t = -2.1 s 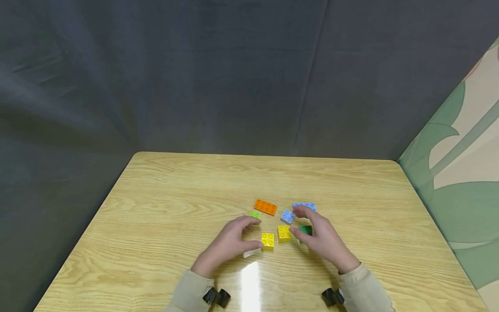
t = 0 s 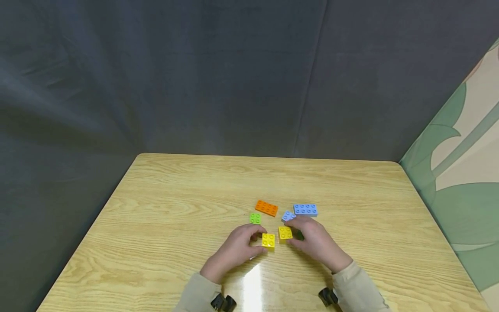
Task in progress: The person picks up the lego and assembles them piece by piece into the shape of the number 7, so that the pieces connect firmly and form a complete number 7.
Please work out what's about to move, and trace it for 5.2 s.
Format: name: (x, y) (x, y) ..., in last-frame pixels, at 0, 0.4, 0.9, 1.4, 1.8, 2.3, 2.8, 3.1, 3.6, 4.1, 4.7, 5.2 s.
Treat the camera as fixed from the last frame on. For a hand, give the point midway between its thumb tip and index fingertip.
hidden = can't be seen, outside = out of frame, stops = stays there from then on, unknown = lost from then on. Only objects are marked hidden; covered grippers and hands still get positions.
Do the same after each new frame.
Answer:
yellow square lego brick: (285, 234) (286, 233) (285, 231) (285, 229) (283, 228) (278, 230) (275, 231) (273, 232) stops
right hand: (291, 232) (291, 232) (291, 230) (290, 229) (289, 229) (284, 231) (280, 232) (278, 233) (277, 234) stops

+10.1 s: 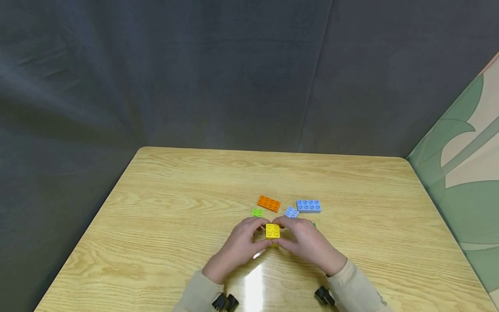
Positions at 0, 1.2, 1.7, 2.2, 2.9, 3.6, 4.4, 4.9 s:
dark green square lego brick: (312, 228) (312, 228) (312, 228) (310, 232) (308, 231) (303, 228) (294, 224) (288, 225)
right hand: (277, 233) (302, 226) (310, 226) (313, 229) (313, 229) (308, 226) (301, 222) (295, 222)

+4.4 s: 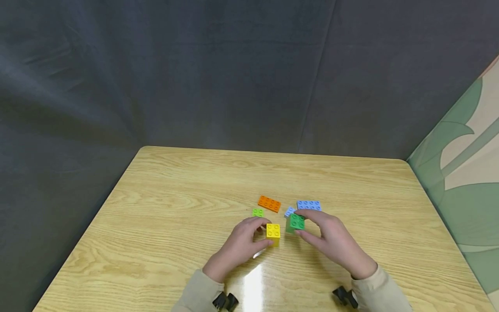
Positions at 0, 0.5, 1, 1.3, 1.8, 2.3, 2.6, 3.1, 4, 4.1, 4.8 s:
dark green square lego brick: (296, 223) (290, 223) (285, 224) (281, 225) (278, 225) stops
right hand: (301, 222) (295, 222) (289, 224) (284, 226) (282, 226) stops

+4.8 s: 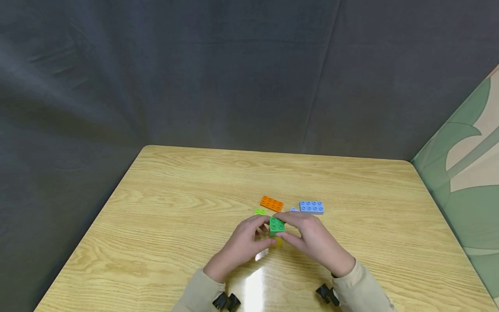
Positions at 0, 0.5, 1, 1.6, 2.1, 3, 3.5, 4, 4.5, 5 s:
right hand: (281, 227) (280, 227) (280, 227) (280, 227) (281, 227) (284, 225) (293, 221) (295, 219) (291, 216) (288, 213)

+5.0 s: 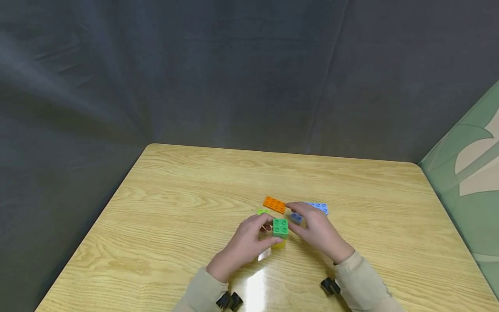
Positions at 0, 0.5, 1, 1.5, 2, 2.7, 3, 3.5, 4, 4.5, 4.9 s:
orange long lego brick: (274, 205) (274, 205) (274, 205) (274, 205) (274, 204) (275, 205) (275, 205) (275, 206) (276, 206) (281, 207) (285, 208)

